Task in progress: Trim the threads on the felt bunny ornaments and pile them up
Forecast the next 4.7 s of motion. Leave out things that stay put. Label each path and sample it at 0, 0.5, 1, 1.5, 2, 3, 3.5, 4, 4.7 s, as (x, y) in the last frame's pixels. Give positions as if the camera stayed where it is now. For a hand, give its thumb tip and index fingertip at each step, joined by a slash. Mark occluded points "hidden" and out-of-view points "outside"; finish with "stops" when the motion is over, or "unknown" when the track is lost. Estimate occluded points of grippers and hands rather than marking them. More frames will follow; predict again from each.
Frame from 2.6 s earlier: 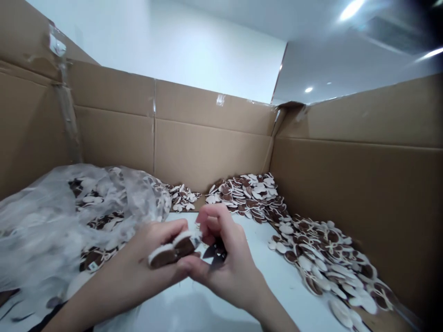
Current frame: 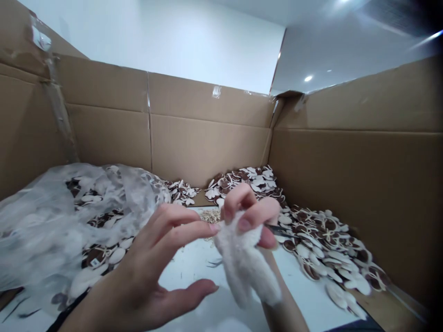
brown felt bunny with Smile tag: (243, 214) (158, 193) (154, 210) (151, 217) (165, 221) (194, 208) (237, 217) (218, 200) (210, 198)
black thread snips: (229, 231) (230, 222) (235, 250) (243, 266) (242, 252) (210, 221) (260, 209) (242, 205) (238, 204)
left hand: (209, 273)/(216, 235) (150, 187)/(159, 186) (139, 200)/(153, 196) (138, 201)/(149, 198) (146, 212)/(159, 210) (175, 202)/(176, 214) (154, 205)/(141, 225) unknown

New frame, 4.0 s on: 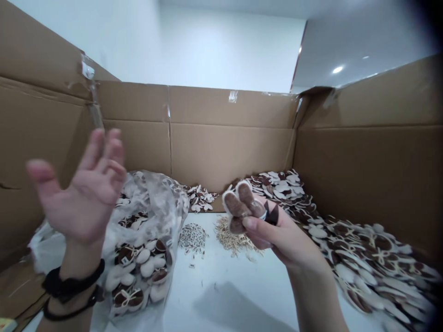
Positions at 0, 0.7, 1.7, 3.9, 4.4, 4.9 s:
brown felt bunny with Smile tag: (244, 208) (235, 206) (228, 213) (212, 218) (186, 236) (186, 234)
black thread snips: (271, 216) (266, 214) (258, 219) (245, 236) (212, 253) (207, 259)
right hand: (242, 219)/(246, 218) (235, 204)/(231, 212) (226, 207)/(226, 218) (276, 200)/(203, 203) (206, 208)/(180, 240) (194, 221)/(185, 234)

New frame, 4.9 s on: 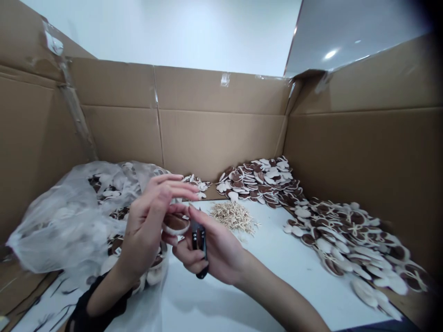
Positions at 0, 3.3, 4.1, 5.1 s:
brown felt bunny with cream bow: hidden (176, 190) (195, 177) (193, 181)
left hand: (173, 188)/(195, 199) (152, 204)/(169, 220) (184, 175)/(188, 187) (193, 186)/(198, 190)
right hand: (185, 208)/(175, 221) (187, 199)/(177, 187) (213, 179)/(205, 189) (202, 183)/(198, 186)

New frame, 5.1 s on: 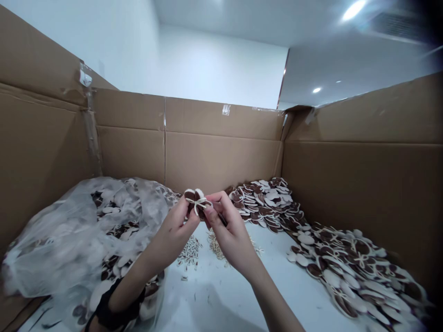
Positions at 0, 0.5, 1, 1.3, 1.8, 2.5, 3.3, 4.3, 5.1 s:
black thread snips: hidden (213, 223) hidden hidden hidden hidden (234, 208) (218, 216) (234, 228)
brown felt bunny with cream bow: (198, 203) (196, 204) (201, 205) (198, 202) (197, 201) (204, 197) (198, 191) (200, 196) (203, 204)
left hand: (197, 207)/(201, 211) (197, 212)/(199, 214) (202, 213)/(210, 210) (200, 208)/(206, 207) (204, 211)/(208, 203) (198, 201)/(209, 203) (192, 195)/(193, 204) (197, 199)/(202, 207) (209, 211)/(204, 223)
right hand: (206, 205)/(202, 208) (205, 202)/(203, 207) (208, 200)/(210, 220) (204, 205)/(203, 213) (202, 204)/(200, 215) (209, 197)/(205, 209) (220, 196)/(212, 203) (206, 204)/(211, 216) (213, 210)/(214, 230)

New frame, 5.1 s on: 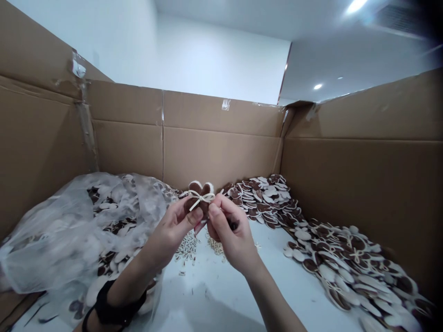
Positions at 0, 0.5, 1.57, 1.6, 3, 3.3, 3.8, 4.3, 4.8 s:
black thread snips: (232, 224) (234, 230) (232, 232) (231, 231) (228, 218) (230, 221) (237, 229) (211, 251) hidden
brown felt bunny with cream bow: (201, 200) (198, 196) (203, 204) (204, 204) (205, 198) (200, 197) (207, 211) (194, 209) (184, 188)
left hand: (207, 207)/(201, 219) (203, 202)/(207, 206) (206, 209)/(213, 214) (207, 209)/(213, 216) (207, 204)/(210, 206) (203, 201)/(208, 190) (208, 213)/(221, 212) (196, 209)/(192, 227) (180, 188)/(185, 201)
right hand: (211, 206)/(212, 226) (210, 219)/(226, 231) (211, 222)/(227, 236) (206, 222)/(226, 234) (218, 200)/(217, 222) (205, 199)/(210, 215) (216, 212)/(220, 234) (229, 202)/(234, 227) (192, 201)/(195, 209)

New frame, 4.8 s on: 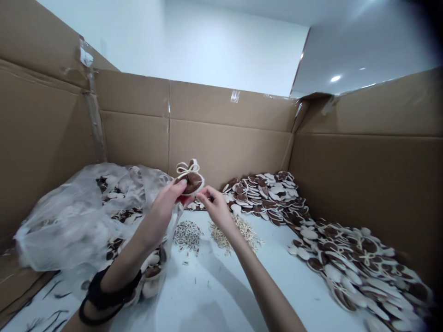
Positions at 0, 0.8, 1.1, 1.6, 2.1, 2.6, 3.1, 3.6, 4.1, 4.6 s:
brown felt bunny with cream bow: (190, 180) (206, 187) (203, 191) (200, 192) (200, 190) (200, 193) stops
left hand: (187, 180)/(192, 193) (203, 190)/(208, 196) (203, 194)/(211, 194) (200, 198)/(211, 190) (198, 195)/(208, 189) (196, 199)/(208, 196) (202, 197)/(207, 201) (196, 191)/(206, 200) (204, 202)/(204, 206) (203, 198)/(201, 208)
right hand: (197, 194)/(200, 202) (208, 191)/(205, 201) (209, 194)/(209, 208) (203, 195)/(202, 205) (209, 194)/(206, 204) (200, 208)/(205, 207) (210, 192)/(206, 205) (209, 195)/(208, 210) (210, 194)/(212, 212) (209, 196)/(212, 213)

